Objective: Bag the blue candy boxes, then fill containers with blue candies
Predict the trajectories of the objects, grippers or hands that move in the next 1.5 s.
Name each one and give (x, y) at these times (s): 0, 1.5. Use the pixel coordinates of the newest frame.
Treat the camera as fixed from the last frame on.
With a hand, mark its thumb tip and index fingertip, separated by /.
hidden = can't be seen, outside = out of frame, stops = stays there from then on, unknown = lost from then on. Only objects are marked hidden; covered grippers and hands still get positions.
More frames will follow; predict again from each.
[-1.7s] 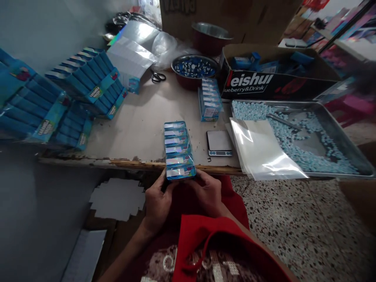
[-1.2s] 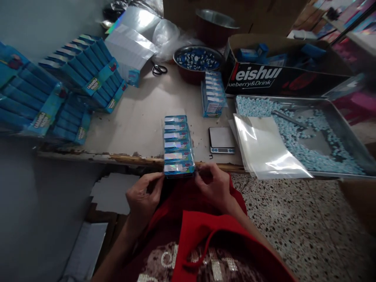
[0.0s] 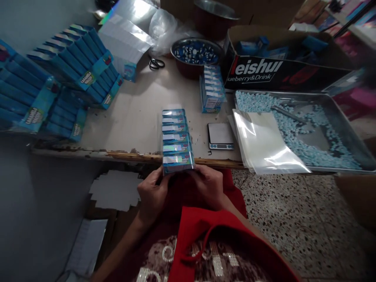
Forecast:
left hand: (171, 173)/(169, 167) (162, 187)/(152, 182)
right hand: (191, 171)/(188, 167) (197, 186)/(202, 184)

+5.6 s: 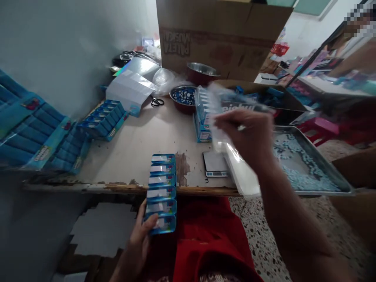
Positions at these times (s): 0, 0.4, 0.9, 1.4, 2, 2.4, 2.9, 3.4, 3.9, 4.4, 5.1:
blue candy display box: hidden (166, 198) (166, 198) (166, 198) (166, 198) (166, 198) (167, 194) (168, 194) (168, 201) (168, 198) (170, 204)
clear plastic bag: (226, 121) (160, 154) (163, 151) (168, 157) (171, 154) (162, 154) (165, 144) (174, 142) (175, 143) (175, 144) (176, 148)
right hand: (217, 123)/(214, 123) (164, 160)/(167, 158) (163, 147)/(168, 147) (183, 161)/(184, 165) (183, 165)/(183, 167) (179, 164)/(180, 170) (183, 162)/(182, 168) (186, 175)/(182, 171) (188, 170)/(187, 173) (185, 171)/(186, 169) (187, 183)/(188, 188)

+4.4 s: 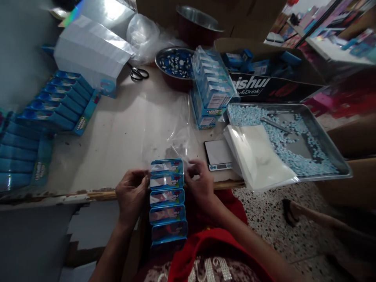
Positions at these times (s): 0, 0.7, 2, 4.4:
blue candy display box: (168, 202) (172, 209) (177, 209) (170, 186)
clear plastic bag: (169, 137) (172, 144) (176, 183) (171, 189)
left hand: (151, 176)/(146, 174) (153, 195)/(156, 196) (159, 220)/(159, 215) (166, 229)/(172, 214)
right hand: (186, 170)/(187, 168) (190, 186)/(191, 191) (201, 208)/(202, 212) (194, 217)/(187, 207)

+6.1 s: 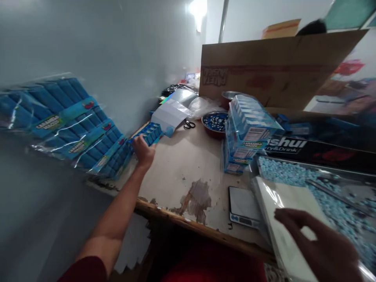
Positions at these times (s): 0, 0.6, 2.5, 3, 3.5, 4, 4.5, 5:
blue candy display box: (149, 136) (148, 136) hidden hidden (188, 241) (188, 236) stops
clear plastic bag: hidden hidden hidden (201, 186) (192, 168) (194, 165) (194, 166) (199, 180)
left hand: (158, 144)/(145, 134) (151, 150)/(138, 133) unknown
right hand: (274, 214)/(276, 212) (193, 199)/(195, 189) (221, 188)/(227, 195) (214, 192)/(209, 190) (194, 175)/(203, 175) (195, 180)/(203, 181) (211, 184)/(211, 187) (211, 200)/(212, 202)

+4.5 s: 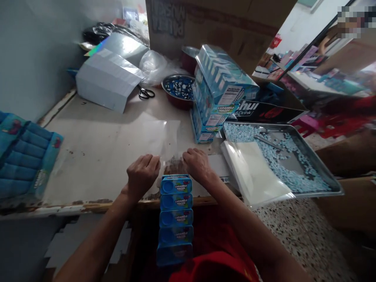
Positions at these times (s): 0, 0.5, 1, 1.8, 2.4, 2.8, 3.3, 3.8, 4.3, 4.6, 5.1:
blue candy display box: (176, 219) (176, 219) (176, 219) (176, 219) (174, 218) (174, 219) (171, 217) (170, 217) (175, 220) (187, 220) (180, 221)
clear plastic bag: (164, 145) (173, 158) (173, 159) (175, 166) (173, 160) (172, 159) (173, 157) (172, 155) (179, 164) (190, 184) (189, 209)
left hand: (155, 160)/(155, 163) (161, 170)/(160, 173) (159, 172)/(156, 175) (155, 181)/(153, 184) (152, 189)/(147, 186) (153, 190)/(154, 189) (155, 192)/(154, 192) (154, 193)/(154, 191) (162, 206)/(157, 210) (175, 226)/(173, 228) (175, 278)/(179, 269)
right hand: (186, 159)/(186, 161) (189, 173)/(190, 175) (190, 173)/(191, 179) (194, 180)/(193, 186) (196, 185)/(192, 186) (194, 187)/(192, 187) (189, 184)/(189, 186) (191, 184)/(189, 189) (197, 205)/(197, 210) (217, 224)/(219, 234) (220, 259)/(225, 264)

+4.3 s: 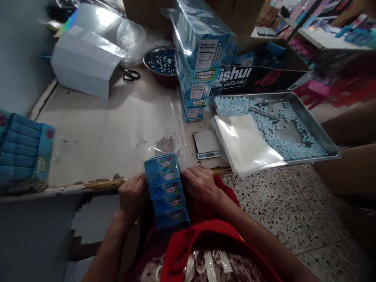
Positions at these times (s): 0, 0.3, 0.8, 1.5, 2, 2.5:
blue candy display box: (167, 192) (178, 191) (173, 193) (177, 166) (176, 167) (174, 168)
clear plastic bag: (164, 141) (176, 159) (178, 181) (177, 171) stops
left hand: (151, 180)/(148, 184) (164, 195)/(163, 198) (166, 234)/(172, 229) (175, 206)/(174, 190) (171, 200)/(173, 188) (157, 190)/(156, 171)
right hand: (184, 177)/(185, 181) (202, 191)/(205, 199) (207, 219)/(212, 222) (193, 201)/(192, 192) (196, 198)/(195, 200) (200, 191)/(194, 164)

